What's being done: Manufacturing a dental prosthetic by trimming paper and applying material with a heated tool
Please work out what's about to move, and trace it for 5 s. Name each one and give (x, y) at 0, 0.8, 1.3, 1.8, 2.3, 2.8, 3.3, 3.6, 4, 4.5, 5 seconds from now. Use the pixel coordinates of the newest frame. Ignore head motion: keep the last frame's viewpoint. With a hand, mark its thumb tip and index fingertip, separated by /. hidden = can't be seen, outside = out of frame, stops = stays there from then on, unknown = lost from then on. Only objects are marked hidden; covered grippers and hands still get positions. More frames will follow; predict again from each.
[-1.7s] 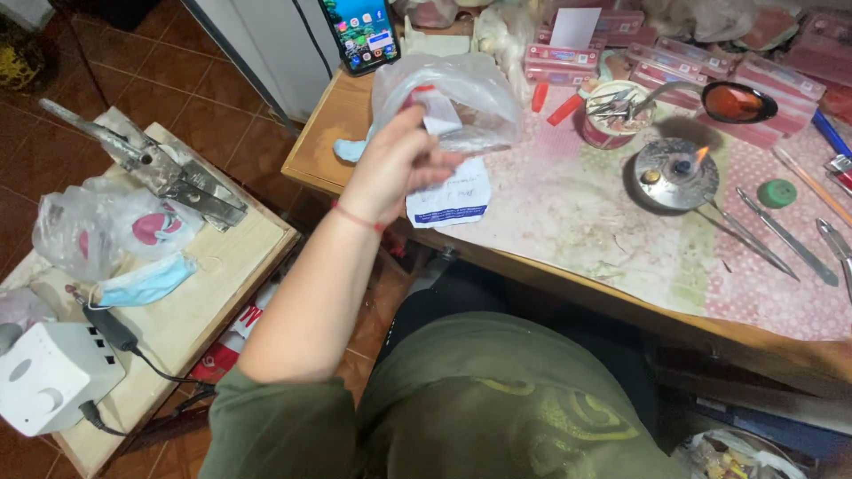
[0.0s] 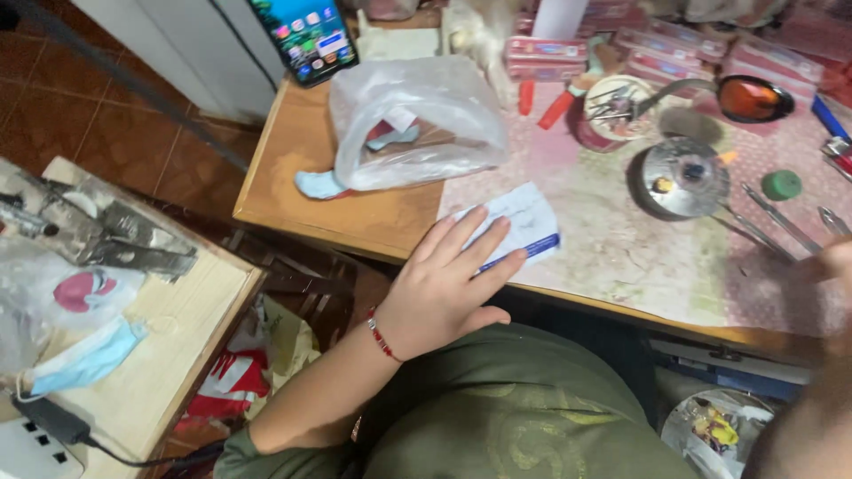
white paper slip with blue stripe: (516, 226) (497, 218) (480, 211) stops
orange ballpoint pen: hidden (627, 178) (587, 234) (592, 226) (596, 225) (597, 225) (603, 226) (605, 227) (589, 234) (601, 230) (610, 223)
left hand: (512, 319)/(521, 253) (473, 305)/(496, 245) (483, 254)/(488, 246) (477, 250)/(493, 240) stops

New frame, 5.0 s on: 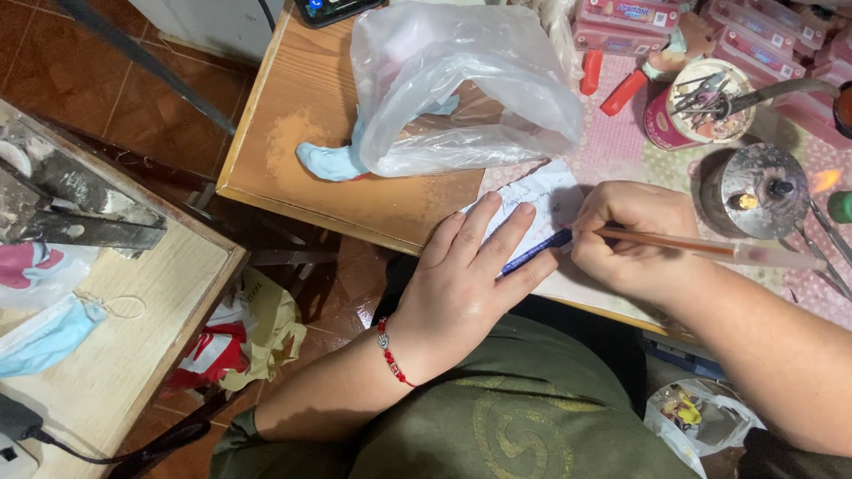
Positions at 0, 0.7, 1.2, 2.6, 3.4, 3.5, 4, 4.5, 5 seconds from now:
white paper slip with blue stripe: (539, 209) (541, 210) (539, 209) (540, 210) (552, 214) (558, 220) (567, 242) (813, 333) (840, 375)
orange ballpoint pen: (695, 245) (702, 240) (697, 239) (702, 236) (844, 323) outside outside outside outside
left hand: (530, 264)/(551, 254) (531, 266)/(552, 255) (529, 263)/(553, 253) (527, 265)/(552, 253) (547, 323)/(545, 253) (545, 281)/(524, 251) (535, 238)/(543, 233) (775, 359)/(829, 339) (803, 384)/(847, 361)
right hand: (578, 228)/(587, 242) (585, 219)/(593, 234) (590, 216)/(596, 229) (596, 207)/(605, 222) (754, 263)/(777, 253) (833, 297)/(851, 296) outside (774, 400)/(780, 362) (808, 401)/outside

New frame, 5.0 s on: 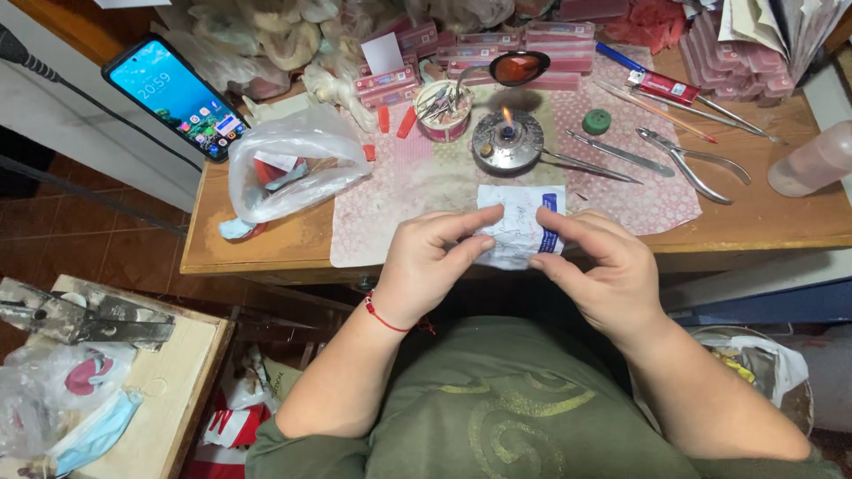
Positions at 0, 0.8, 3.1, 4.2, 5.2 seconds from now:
white paper slip with blue stripe: (520, 226) (546, 270) hidden hidden hidden
blue dental cast with red wax rim: (240, 229) (240, 229) (254, 218) (155, 348) (504, 226)
left hand: (495, 240)/(500, 213) (533, 257)/(539, 254) (267, 227)/(240, 219) (140, 385)/(106, 319) (495, 240)/(505, 205)
right hand: (534, 256)/(542, 217) (557, 269)/(580, 265) unknown

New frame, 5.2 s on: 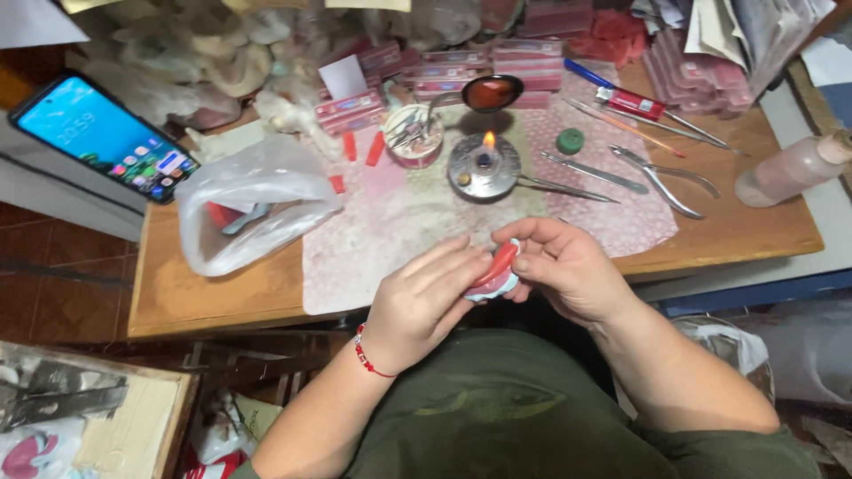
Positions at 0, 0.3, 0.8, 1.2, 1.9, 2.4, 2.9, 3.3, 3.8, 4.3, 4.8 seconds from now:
blue dental cast with red wax rim: (494, 273) (461, 229) (451, 220) (424, 192) (440, 213) (440, 211) (441, 213) (439, 212) (440, 212) (438, 212) (436, 203)
metal wax spatula: (563, 189) (552, 185) (562, 208) (560, 186) (558, 150) (560, 146) (563, 102) (524, 169) (532, 187) (538, 174) (546, 142)
left hand: (488, 294)/(496, 259) (460, 254)/(453, 214) (430, 239)/(441, 202) (442, 216)/(429, 168) (452, 231)/(444, 191) (450, 229)/(441, 192) (445, 228)/(442, 193) (447, 231)/(441, 191) (447, 230)/(440, 192) (445, 232)/(441, 194) (437, 224)/(435, 184)
right hand: (511, 262)/(498, 232) (578, 200)/(581, 200) (579, 211)/(565, 186) (520, 175)/(538, 146) (575, 143)/(543, 143) (575, 133)/(547, 135) (571, 86)/(557, 96) (549, 152)/(533, 167) (550, 182)/(542, 185) (552, 168)/(545, 175) (558, 129)/(544, 136)

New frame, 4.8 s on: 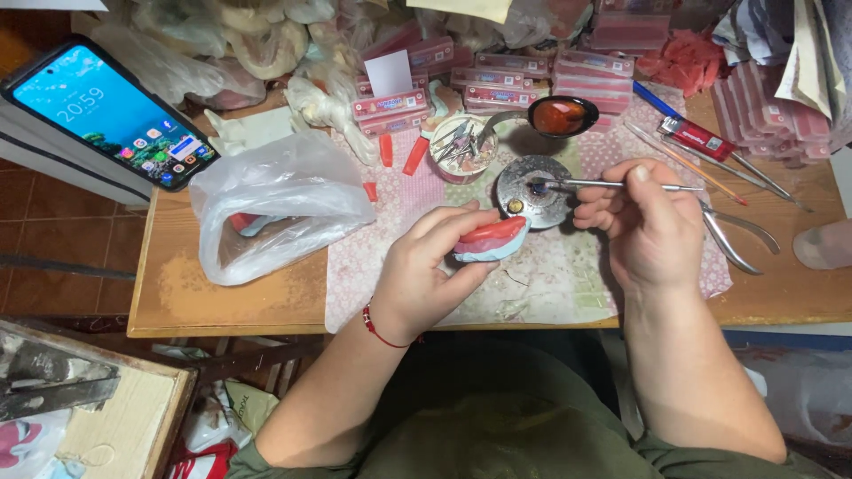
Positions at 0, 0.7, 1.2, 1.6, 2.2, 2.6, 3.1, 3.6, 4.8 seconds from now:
metal wax spatula: (620, 185) (622, 184) (630, 181) (648, 152) (641, 165) (594, 233) (592, 228) (597, 219) (627, 226)
left hand: (489, 262)/(494, 219) (493, 259)/(494, 221) (493, 262)/(495, 222) (488, 262)/(488, 229) (490, 258)/(489, 225) (495, 258)/(487, 223) (490, 259)/(486, 224) (498, 266)/(486, 230) (498, 278)/(495, 232)
right hand: (634, 172)/(613, 175) (645, 168)/(621, 174) (652, 165)/(623, 171) (672, 140)/(647, 143) (666, 152)/(638, 158) (606, 224)/(588, 225) (615, 217)/(591, 220) (624, 201)/(603, 210) (657, 214)/(636, 218)

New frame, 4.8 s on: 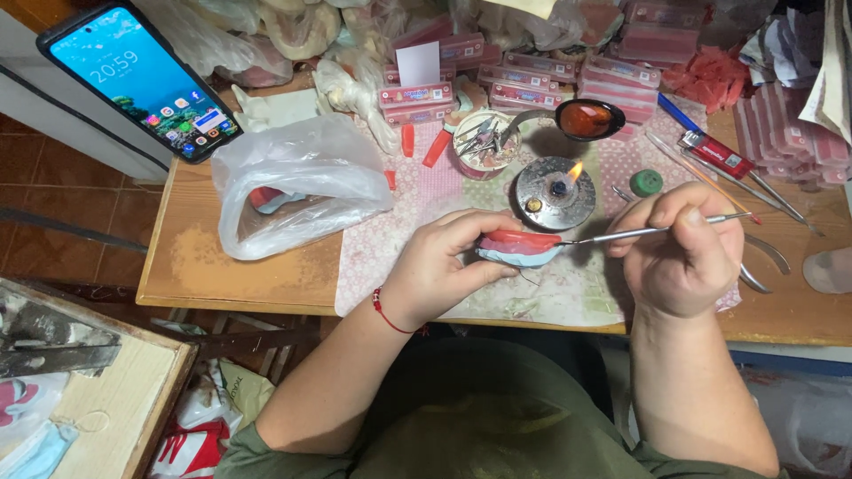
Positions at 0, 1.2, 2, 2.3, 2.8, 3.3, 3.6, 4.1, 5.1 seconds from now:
metal wax spatula: (648, 230) (647, 186) (649, 187) (646, 188) (646, 188) (653, 190) (633, 226) (639, 232) (625, 242)
left hand: (515, 273)/(516, 227) (512, 261)/(507, 225) (508, 259)/(505, 222) (507, 257)/(506, 222) (507, 258)/(508, 221) (513, 258)/(512, 220) (513, 266)/(517, 222) (513, 274)/(517, 224) (513, 274)/(513, 227)
right hand: (681, 220)/(658, 223) (674, 169)/(644, 176) (677, 169)/(650, 177) (677, 170)/(652, 177) (677, 171)/(650, 178) (679, 175)/(652, 182) (665, 212)/(637, 221) (665, 222)/(639, 227) (657, 237)/(628, 238)

